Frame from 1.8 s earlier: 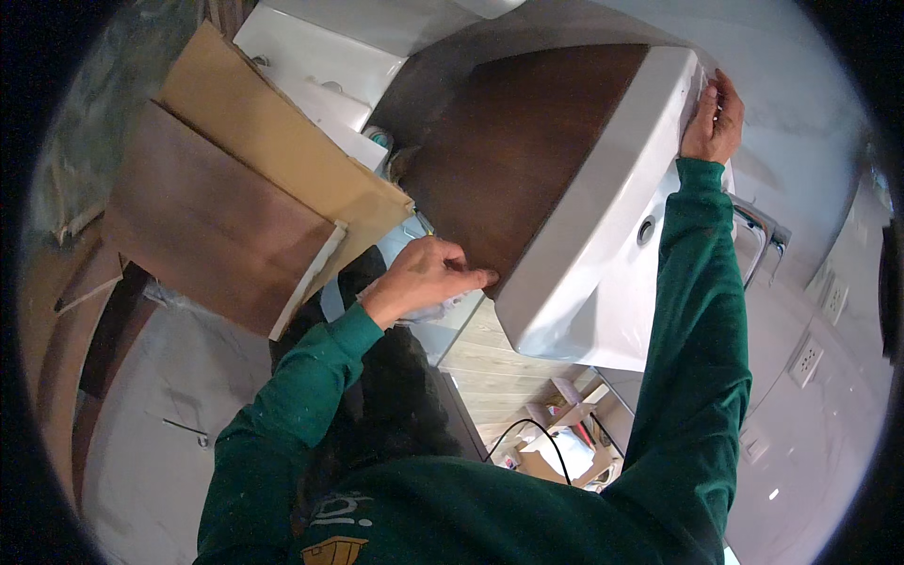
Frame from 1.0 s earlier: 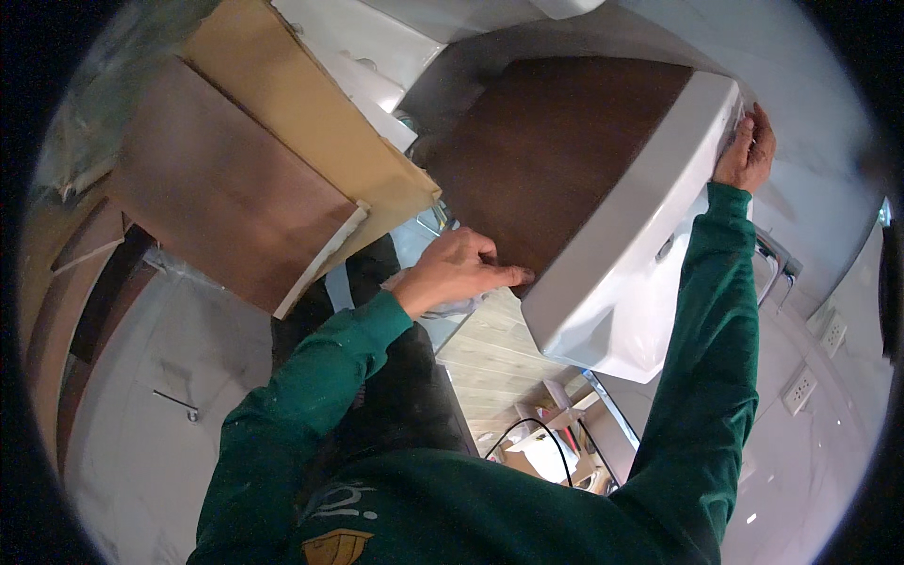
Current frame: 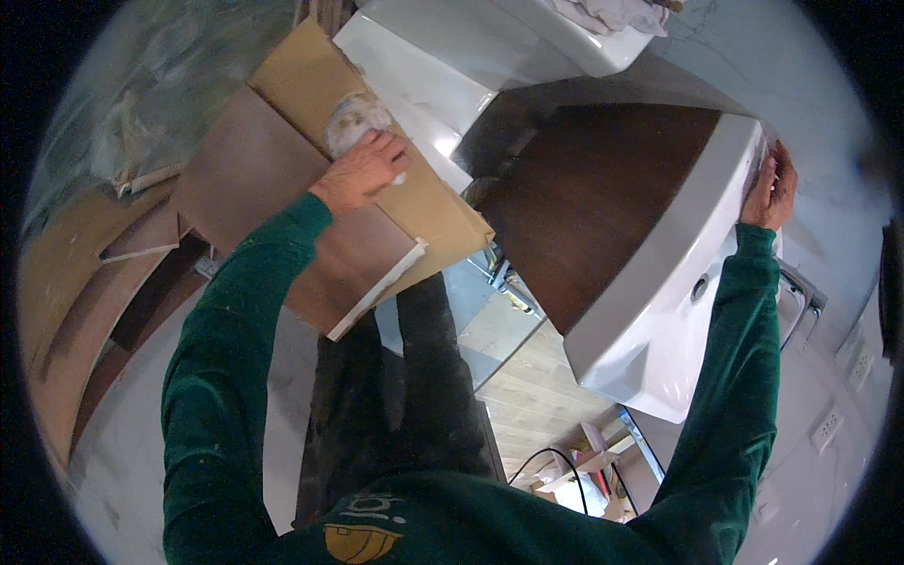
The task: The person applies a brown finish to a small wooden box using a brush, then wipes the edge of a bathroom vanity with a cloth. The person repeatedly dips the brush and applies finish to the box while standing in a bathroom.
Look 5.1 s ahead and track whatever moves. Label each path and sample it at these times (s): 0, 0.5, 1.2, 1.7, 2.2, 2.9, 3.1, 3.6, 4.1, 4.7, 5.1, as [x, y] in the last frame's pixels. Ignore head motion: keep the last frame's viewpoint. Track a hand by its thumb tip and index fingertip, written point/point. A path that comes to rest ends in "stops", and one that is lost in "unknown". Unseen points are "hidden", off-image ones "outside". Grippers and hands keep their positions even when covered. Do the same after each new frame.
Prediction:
left hand: [385, 189]/[408, 160] [405, 198]/[423, 153] [716, 224]/[731, 175] [725, 198]/[737, 162] [726, 189]/[732, 163] [734, 150]/[712, 144] [719, 166]/[703, 152] [437, 320]/[430, 306] [573, 256]/[568, 236] [686, 227]/[667, 189] [705, 192]/[683, 156]
right hand: [771, 157]/[779, 144] [769, 157]/[778, 145] [771, 166]/[774, 148] [763, 164]/[771, 147] [758, 161]/[769, 142] [753, 162]/[767, 143] [753, 160]/[765, 141] [818, 140]/[826, 118] unknown

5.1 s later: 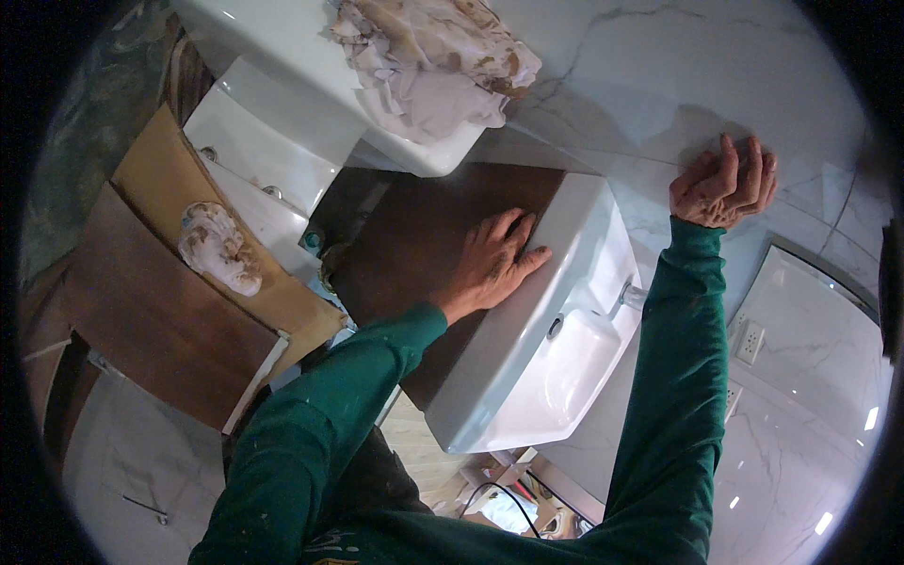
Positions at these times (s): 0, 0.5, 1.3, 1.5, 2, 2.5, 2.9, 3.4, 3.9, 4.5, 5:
left hand: [545, 255]/[524, 217] [570, 197]/[555, 173] [486, 305]/[492, 282] [465, 334]/[473, 313] [483, 304]/[460, 266] [502, 281]/[471, 242] [466, 340]/[436, 289] [463, 344]/[431, 290] [424, 400]/[400, 333] [523, 249]/[529, 224] [532, 236]/[535, 211]

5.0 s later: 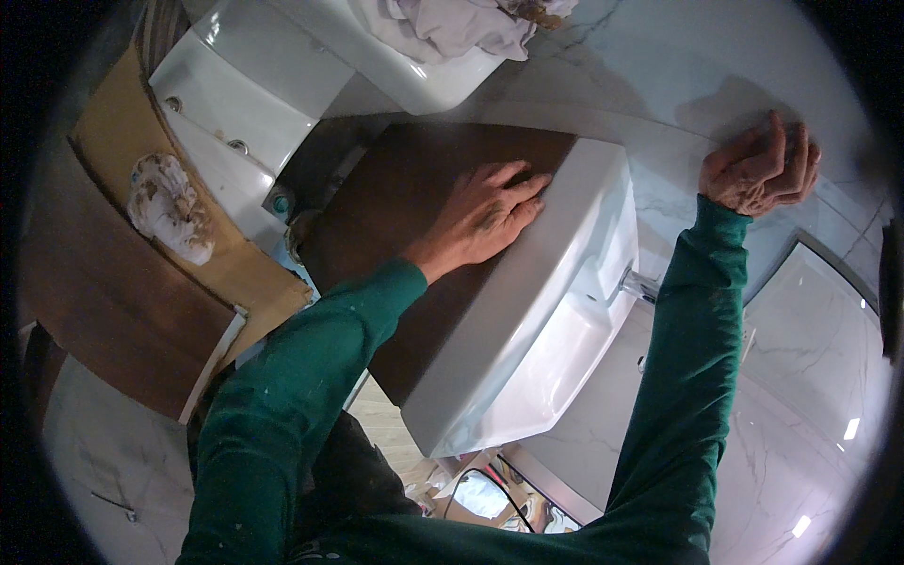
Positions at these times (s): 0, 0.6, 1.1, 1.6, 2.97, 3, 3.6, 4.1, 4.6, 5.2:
left hand: [535, 205]/[539, 178] [568, 176]/[558, 147] [456, 275]/[452, 241] [286, 462]/[279, 451] [242, 488]/[228, 465] [240, 487]/[227, 465] [172, 457]/[163, 433] [128, 390]/[132, 364] [237, 344]/[238, 320] [365, 347]/[362, 328]

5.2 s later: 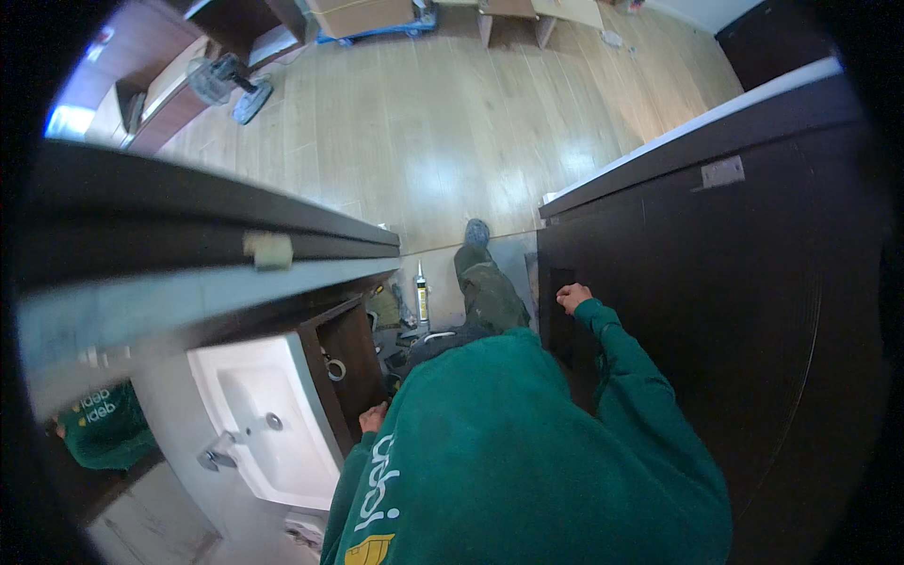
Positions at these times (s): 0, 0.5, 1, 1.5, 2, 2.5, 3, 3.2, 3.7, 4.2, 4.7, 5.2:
left hand: [388, 409]/[382, 409] [376, 332]/[373, 335] [363, 168]/[360, 169] [434, 29]/[430, 37] [517, 14]/[513, 19] [537, 11]/[529, 9] [546, 7]/outside [545, 8]/outside [547, 7]/outside [544, 4]/outside outside outside
right hand: [557, 296]/[557, 294] [549, 201]/[548, 202] [584, 158]/[583, 162] [608, 135]/[606, 140] [660, 111]/[656, 115] [658, 85]/[654, 94] [652, 62]/[650, 72] [648, 60]/[647, 70] [640, 47]/[639, 59] [635, 43]/[634, 55] [621, 28]/[619, 35] outside

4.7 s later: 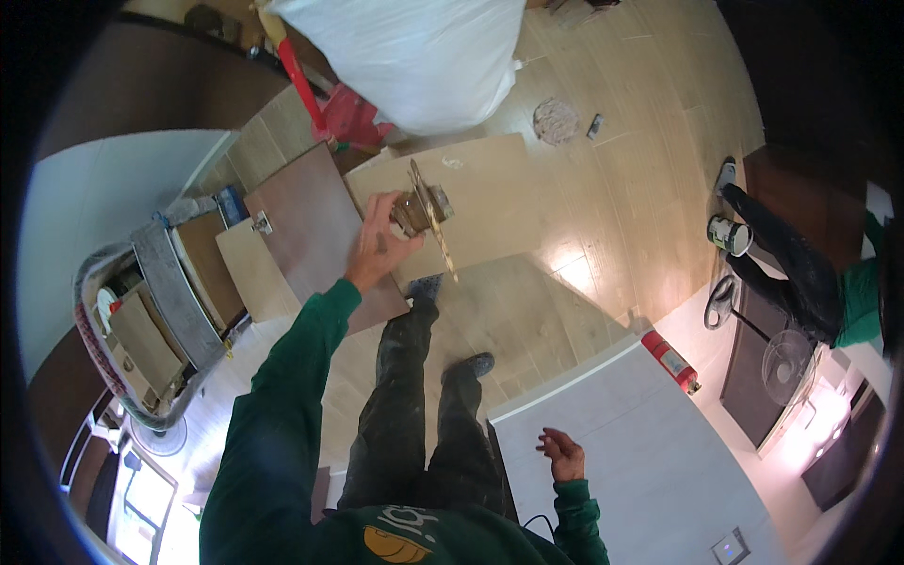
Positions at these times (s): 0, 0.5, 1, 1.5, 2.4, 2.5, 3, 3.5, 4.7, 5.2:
small square container of brown finish: [421, 210] [580, 459] outside outside outside outside outside outside outside outside
wider yellow-handled paintbrush: [432, 219] [584, 466] outside outside outside outside outside outside outside outside
left hand: [419, 236]/[404, 194] [527, 436]/[549, 386] outside outside outside outside outside outside outside outside
right hand: [548, 439]/[545, 431] [573, 454]/[560, 430] outside outside outside outside outside outside outside outside

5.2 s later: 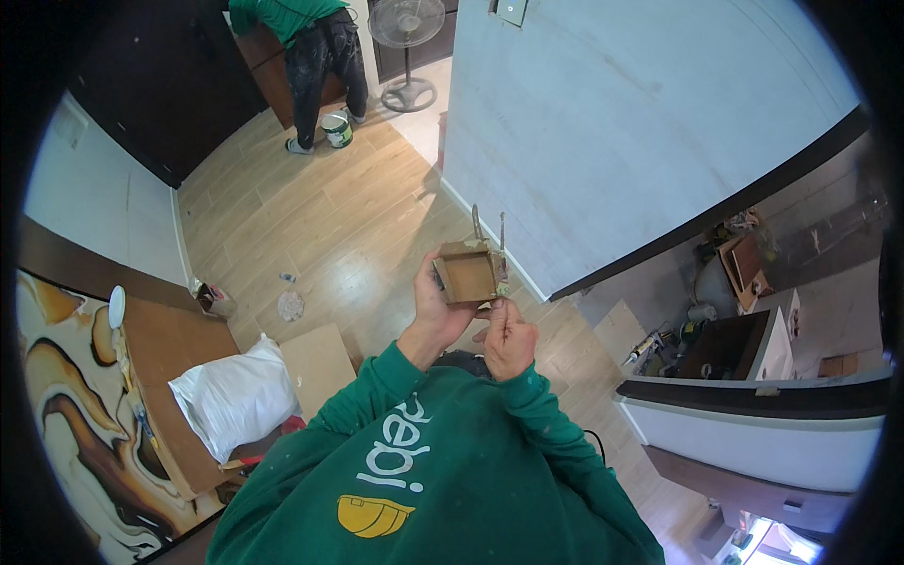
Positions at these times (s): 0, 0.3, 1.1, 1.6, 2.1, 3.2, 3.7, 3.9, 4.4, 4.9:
small square container of brown finish: [469, 274] [461, 261] [487, 275] [501, 286] [507, 285] [531, 295] [524, 289] [525, 290] [527, 310] [526, 310]
wider yellow-handled paintbrush: [479, 233] [470, 278] [482, 291] [495, 301] [501, 299] [524, 309] [521, 305] [522, 306] [514, 324] [511, 328]
thin paintbrush: [503, 268] [534, 268] [589, 309] [561, 300] [563, 307] [581, 319] [571, 328] [552, 338] [610, 339] [613, 340]
left hand: [438, 247]/[482, 245] [427, 234]/[469, 228] [466, 229]/[513, 248] [482, 241]/[524, 258] [491, 240]/[531, 261] [516, 252]/[554, 275] [499, 254]/[541, 263] [499, 254]/[541, 267] [519, 261]/[549, 287] [517, 258]/[545, 287]
right hand: [496, 300]/[487, 302] [538, 303]/[535, 282] [613, 327]/[598, 303] [564, 307]/[553, 290] [568, 309]/[560, 297] [587, 328]/[580, 318] [575, 340]/[575, 326] [566, 344]/[564, 330] [631, 354]/[619, 340] [637, 355]/[628, 342]

